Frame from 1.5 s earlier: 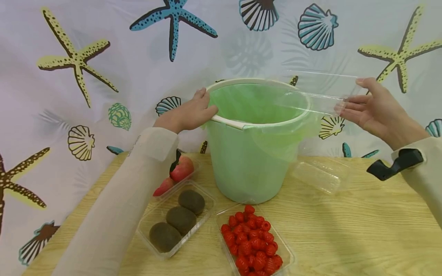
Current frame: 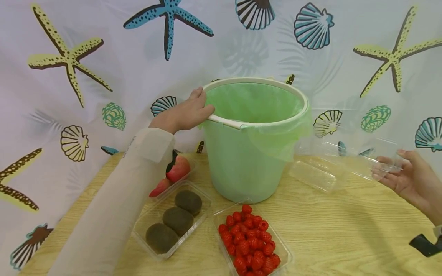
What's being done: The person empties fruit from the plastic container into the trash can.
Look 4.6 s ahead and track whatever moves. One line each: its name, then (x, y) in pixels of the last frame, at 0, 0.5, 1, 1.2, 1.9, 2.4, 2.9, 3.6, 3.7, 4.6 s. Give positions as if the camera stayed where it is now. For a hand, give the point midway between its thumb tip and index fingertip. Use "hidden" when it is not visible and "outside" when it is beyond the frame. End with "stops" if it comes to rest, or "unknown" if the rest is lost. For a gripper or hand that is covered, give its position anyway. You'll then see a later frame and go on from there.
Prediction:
empty clear plastic container: (359, 157) (342, 178) (324, 191) (318, 198) (313, 205) stops
right hand: (360, 148) (347, 171) (328, 185) (324, 190) (319, 196) (319, 197) (318, 200) (327, 190) (329, 188) (322, 153)

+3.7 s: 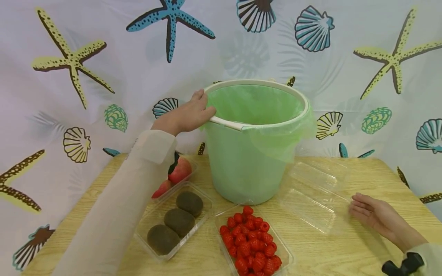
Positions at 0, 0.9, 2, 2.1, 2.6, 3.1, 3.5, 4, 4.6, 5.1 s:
left hand: (199, 104) (199, 104) (199, 104) (198, 104) (199, 104) (198, 104) (199, 104) (195, 102) (189, 115) (165, 142)
right hand: (330, 189) (323, 155) (287, 104) (284, 101) (277, 95) (265, 93) unknown

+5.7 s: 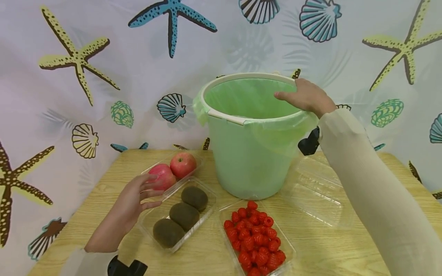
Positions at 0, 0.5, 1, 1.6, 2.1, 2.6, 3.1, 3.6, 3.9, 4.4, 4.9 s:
clear plastic kiwi container: (180, 216) (180, 216) (180, 216) (180, 216) (178, 213) (180, 211) (179, 208) (183, 210) (180, 207) (171, 195) (158, 179)
brown kiwi: (168, 232) (168, 232) (168, 232) (168, 232) (166, 226) (168, 224) (166, 220) (170, 223) (166, 220) (156, 210) (140, 194)
brown kiwi: (184, 215) (184, 215) (184, 215) (184, 215) (184, 212) (185, 211) (184, 208) (188, 210) (185, 206) (176, 196) (163, 179)
brown kiwi: (195, 198) (195, 198) (195, 198) (195, 198) (195, 197) (196, 197) (195, 195) (199, 197) (198, 191) (190, 181) (177, 164)
left hand: (150, 172) (133, 193) (132, 217) (145, 223) (147, 215) (146, 209) (147, 205) (152, 209) (148, 209) (139, 201) (124, 186)

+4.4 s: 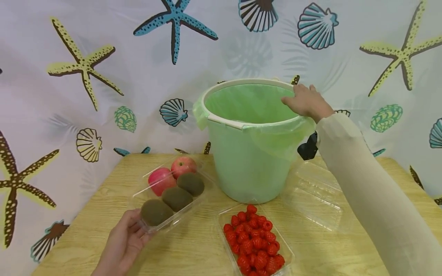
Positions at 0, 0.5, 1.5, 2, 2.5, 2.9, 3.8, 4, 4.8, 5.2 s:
clear plastic kiwi container: (172, 198) (160, 181) (137, 133) (144, 109) (174, 96) (191, 93) (219, 87) (220, 86) (228, 89) (230, 90)
brown kiwi: (157, 212) (142, 197) (117, 147) (126, 118) (154, 104) (173, 99) (208, 90) (210, 90) (216, 94) (218, 94)
brown kiwi: (177, 199) (165, 181) (143, 135) (152, 108) (180, 98) (197, 94) (224, 90) (226, 90) (231, 93) (233, 94)
brown kiwi: (191, 184) (178, 167) (160, 121) (171, 97) (197, 88) (212, 86) (236, 85) (238, 86) (246, 93) (249, 95)
left hand: (141, 203) (127, 189) (102, 141) (111, 114) (138, 98) (154, 90) (191, 82) (191, 82) (196, 81) (199, 81)

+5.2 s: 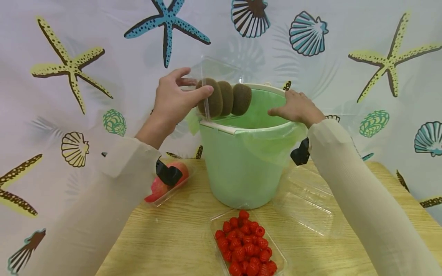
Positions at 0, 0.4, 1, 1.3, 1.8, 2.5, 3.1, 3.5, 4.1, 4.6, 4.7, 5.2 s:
clear plastic kiwi container: (223, 94) (223, 94) (225, 94) (224, 94) (219, 93) (221, 98) (198, 101) (175, 110) (148, 132) (147, 169) (149, 175) (162, 202)
left hand: (191, 84) (194, 84) (196, 83) (193, 84) (187, 85) (179, 93) (156, 98) (135, 113) (103, 128) (111, 160) (116, 169) (124, 200)

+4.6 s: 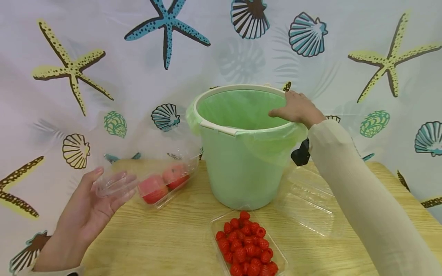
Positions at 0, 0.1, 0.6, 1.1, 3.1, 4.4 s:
clear plastic kiwi container: (147, 170) (149, 177) (162, 203) (170, 221) (178, 218) (178, 218)
left hand: (111, 161) (116, 171) (124, 201) (140, 218) (158, 241) (207, 228)

